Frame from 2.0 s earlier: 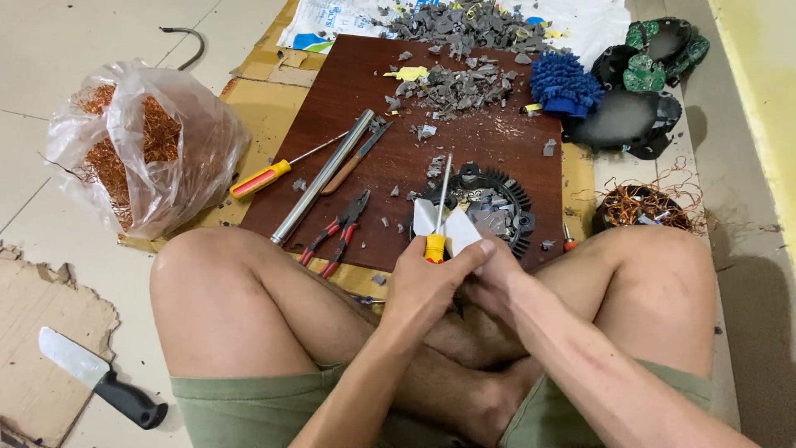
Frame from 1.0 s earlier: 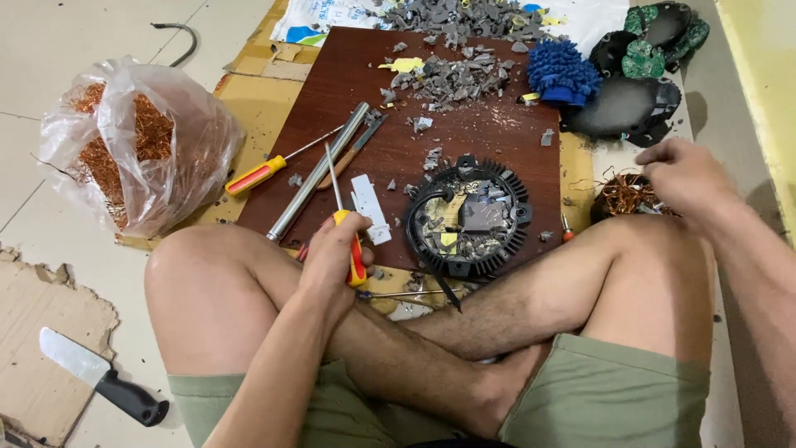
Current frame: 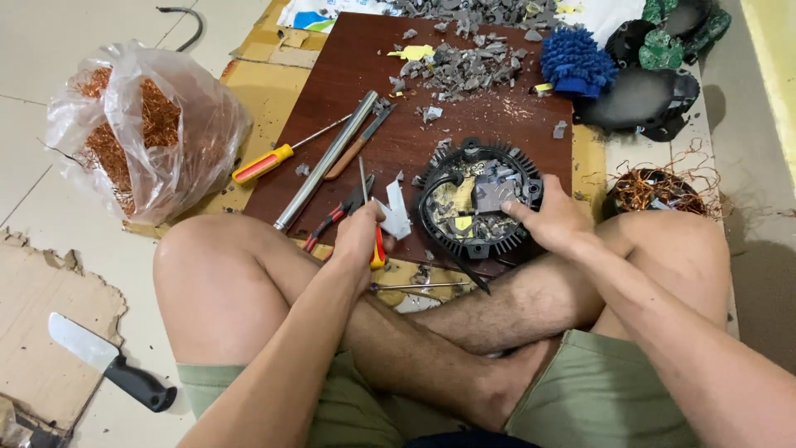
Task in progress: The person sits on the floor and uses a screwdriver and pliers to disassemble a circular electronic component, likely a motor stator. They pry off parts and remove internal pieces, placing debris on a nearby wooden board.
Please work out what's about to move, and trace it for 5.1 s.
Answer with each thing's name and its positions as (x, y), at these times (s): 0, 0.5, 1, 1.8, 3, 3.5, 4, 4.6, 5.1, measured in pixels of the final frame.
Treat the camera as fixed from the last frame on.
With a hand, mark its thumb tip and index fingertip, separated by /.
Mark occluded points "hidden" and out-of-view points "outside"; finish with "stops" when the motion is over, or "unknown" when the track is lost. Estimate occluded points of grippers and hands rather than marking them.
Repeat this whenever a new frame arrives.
yellow and red screwdriver: (369, 218) (363, 202) (381, 183) (422, 223) (438, 257) hidden hidden (446, 242) (364, 206)
white insulating sheet piece: (396, 210) (391, 202) (401, 163) (776, 174) (731, 211) stops
left hand: (388, 214)/(384, 223) (384, 220)/(370, 218) (395, 210)/(380, 206) (432, 246)/(425, 259) (429, 266)/(440, 259) (461, 259)/(452, 255) (444, 239)/(445, 243) (453, 257)/(456, 248) (379, 228)/(374, 211)
right hand: (494, 206)/(533, 178) (505, 205)/(536, 202) (543, 185)/(547, 182) (772, 192)/(783, 159) (522, 177)/(553, 172) (518, 193)/(537, 196) (515, 195)/(533, 201) (516, 195)/(533, 200) (517, 187)/(538, 194)

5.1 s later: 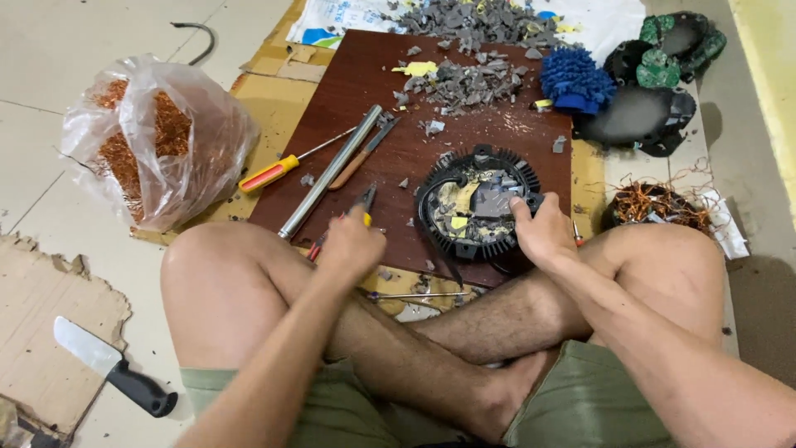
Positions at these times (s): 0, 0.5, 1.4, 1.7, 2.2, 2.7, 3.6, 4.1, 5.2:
round black finned motor housing: (480, 203) (512, 180) (511, 178) (505, 189) (499, 199) (497, 200) (479, 216) (478, 219) (480, 212)
yellow and red screwdriver: (367, 217) (351, 214) (323, 209) stops
long screwdriver with dark blue handle: (404, 296) (404, 296) (416, 285) (431, 257) (474, 268) (487, 198) (450, 270) (462, 254) (444, 252)
left hand: (381, 237)/(377, 221) (335, 202)/(335, 194) (398, 289)/(394, 281) (414, 262)/(417, 269) (457, 286)/(475, 270) (468, 234)/(477, 208) (456, 293)/(460, 292) (447, 273)/(456, 272) (435, 263)/(442, 266)
right hand: (517, 199)/(537, 207) (549, 184)/(574, 192) (525, 192)/(540, 192) (533, 196)/(552, 182) (530, 193)/(550, 190) (528, 193)/(551, 176) (518, 188)/(528, 189) (508, 194)/(518, 189) (508, 191)/(522, 185)

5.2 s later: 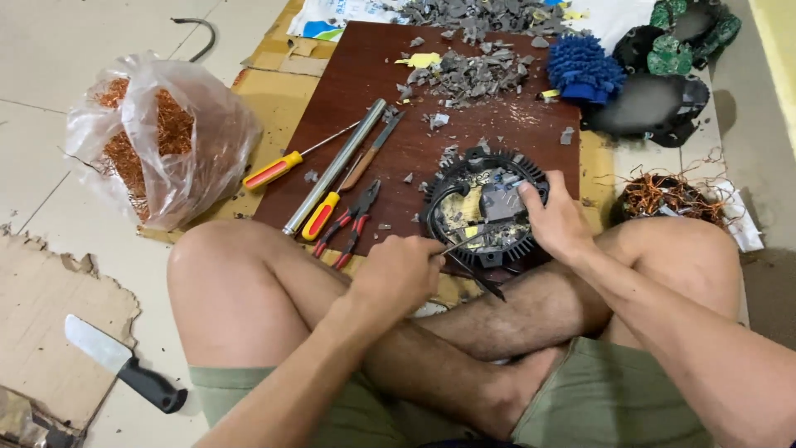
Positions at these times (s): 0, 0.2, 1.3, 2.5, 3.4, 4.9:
long screwdriver with dark blue handle: (450, 249) (479, 243) (481, 255) (451, 280) (460, 265) (469, 246)
left hand: (441, 261)/(448, 263) (465, 269)/(464, 271) (476, 269)/(481, 269) (433, 286)/(444, 278) (437, 274)/(452, 274) (485, 279)/(490, 284)
right hand: (515, 186)/(529, 180) (519, 187)/(533, 180) (517, 184)/(532, 179) (536, 177)/(556, 178) (529, 172)/(545, 176) (529, 176)/(545, 189)

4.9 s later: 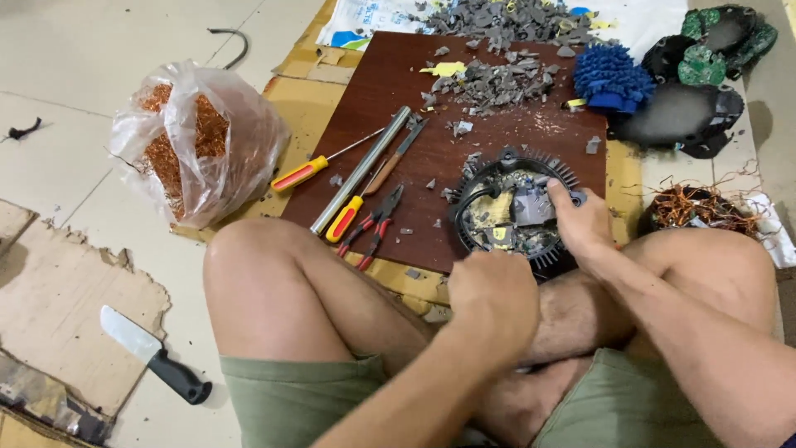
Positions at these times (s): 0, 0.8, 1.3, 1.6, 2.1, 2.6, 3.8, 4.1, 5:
long screwdriver with dark blue handle: (493, 253) (489, 261) (478, 259) (472, 258) (480, 247) (469, 264) (477, 245) (455, 246) (516, 254)
left hand: (509, 286)/(514, 292) (477, 289)/(462, 275) (496, 252)/(486, 255) (483, 297)/(471, 297) (482, 289)/(471, 280) (458, 281)/(471, 268) (519, 263)/(509, 259) (440, 257)/(425, 273) (558, 284)/(537, 278)

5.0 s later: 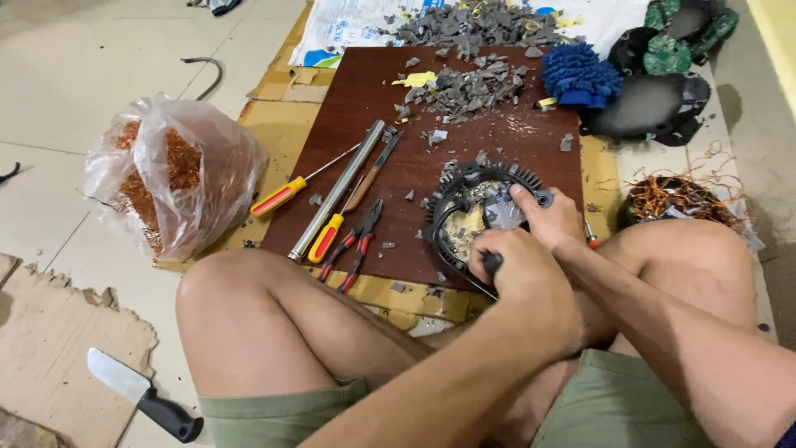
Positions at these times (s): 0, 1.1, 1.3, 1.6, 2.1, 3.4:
long screwdriver with dark blue handle: (491, 260) hidden hidden (482, 285) (454, 279) (482, 285)
left hand: (534, 287)/(514, 282) (453, 279)/(442, 273) (466, 314)/(458, 311) (473, 327)/(477, 301) (450, 304)/(450, 296) (491, 345)/(473, 302)
right hand: (522, 190)/(538, 202) (523, 192)/(545, 204) (527, 190)/(547, 205) (526, 182)/(557, 189) (526, 187)/(563, 196) (532, 182)/(565, 195)

